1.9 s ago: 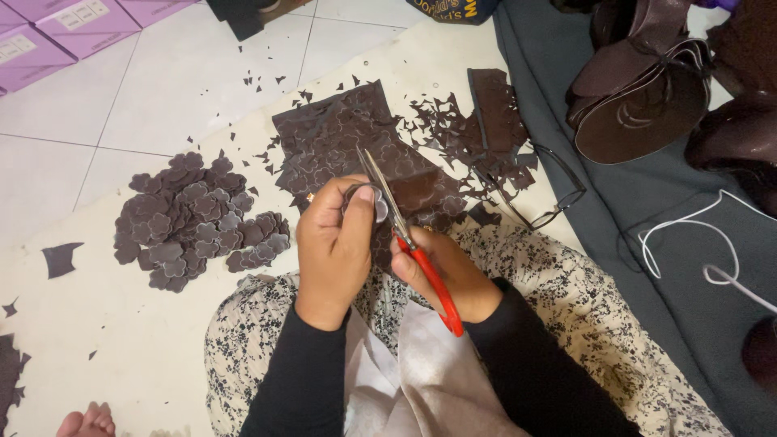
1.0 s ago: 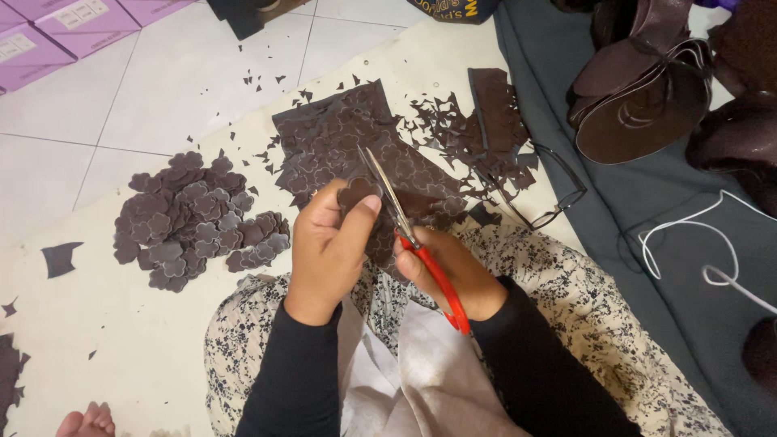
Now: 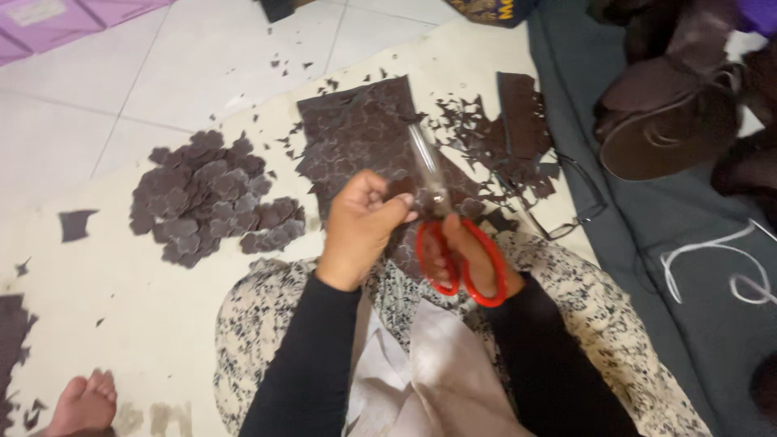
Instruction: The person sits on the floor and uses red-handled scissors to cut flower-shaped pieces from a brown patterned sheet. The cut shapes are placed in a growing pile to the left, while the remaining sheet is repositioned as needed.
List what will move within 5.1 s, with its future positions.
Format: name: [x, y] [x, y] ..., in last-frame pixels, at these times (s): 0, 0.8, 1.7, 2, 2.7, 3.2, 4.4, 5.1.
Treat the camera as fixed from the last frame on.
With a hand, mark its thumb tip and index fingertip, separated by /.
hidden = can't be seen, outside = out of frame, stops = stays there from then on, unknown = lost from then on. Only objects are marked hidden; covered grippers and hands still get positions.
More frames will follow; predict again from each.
red-handled scissors: [438, 204] [481, 189] [479, 192] [475, 191] [478, 196] [499, 187] [437, 213] [426, 227]
small bunch of brown flower cutouts: [274, 226] [274, 226] [276, 216] [277, 205] [259, 194] hidden hidden hidden
left hand: [407, 197]/[392, 198] [271, 168]/[224, 187] [252, 210]/[234, 203] [266, 192]/[232, 168] [312, 184]/[294, 136] [374, 169]/[374, 164] [374, 174]/[368, 164] [389, 178]/[372, 157]
right hand: [452, 216]/[443, 253] [442, 209]/[463, 214] [442, 212]/[456, 216] [439, 210]/[454, 215] [445, 215]/[456, 218] [452, 204]/[468, 206] [408, 254]/[419, 235] [410, 280]/[412, 251]

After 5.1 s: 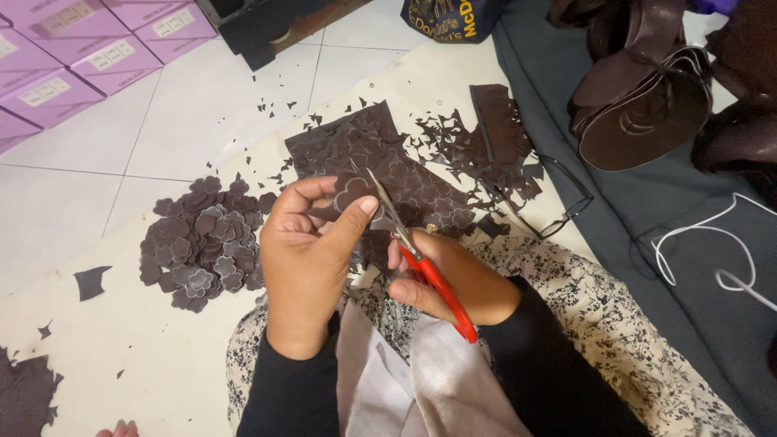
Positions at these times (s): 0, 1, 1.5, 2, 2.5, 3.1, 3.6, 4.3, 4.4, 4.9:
brown piece with flower outline: [356, 199] [347, 198] [360, 204] [371, 205] [362, 206] [372, 195] [362, 202] [363, 199] [366, 194] [345, 193]
left hand: [364, 203]/[347, 185] [356, 201]/[331, 190] [368, 209]/[361, 196] [374, 206]/[368, 208] [363, 205]/[355, 206] [364, 196]/[368, 193] [362, 204]/[360, 210] [362, 201]/[361, 198] [373, 205]/[371, 198] [357, 202]/[362, 195]
right hand: [395, 296]/[400, 268] [398, 268]/[409, 275] [399, 270]/[407, 275] [396, 257]/[401, 262] [395, 258]/[402, 268] [398, 248]/[402, 261] [393, 262]/[400, 267] [396, 252]/[401, 256] [398, 251]/[387, 241] [387, 257]/[406, 232]

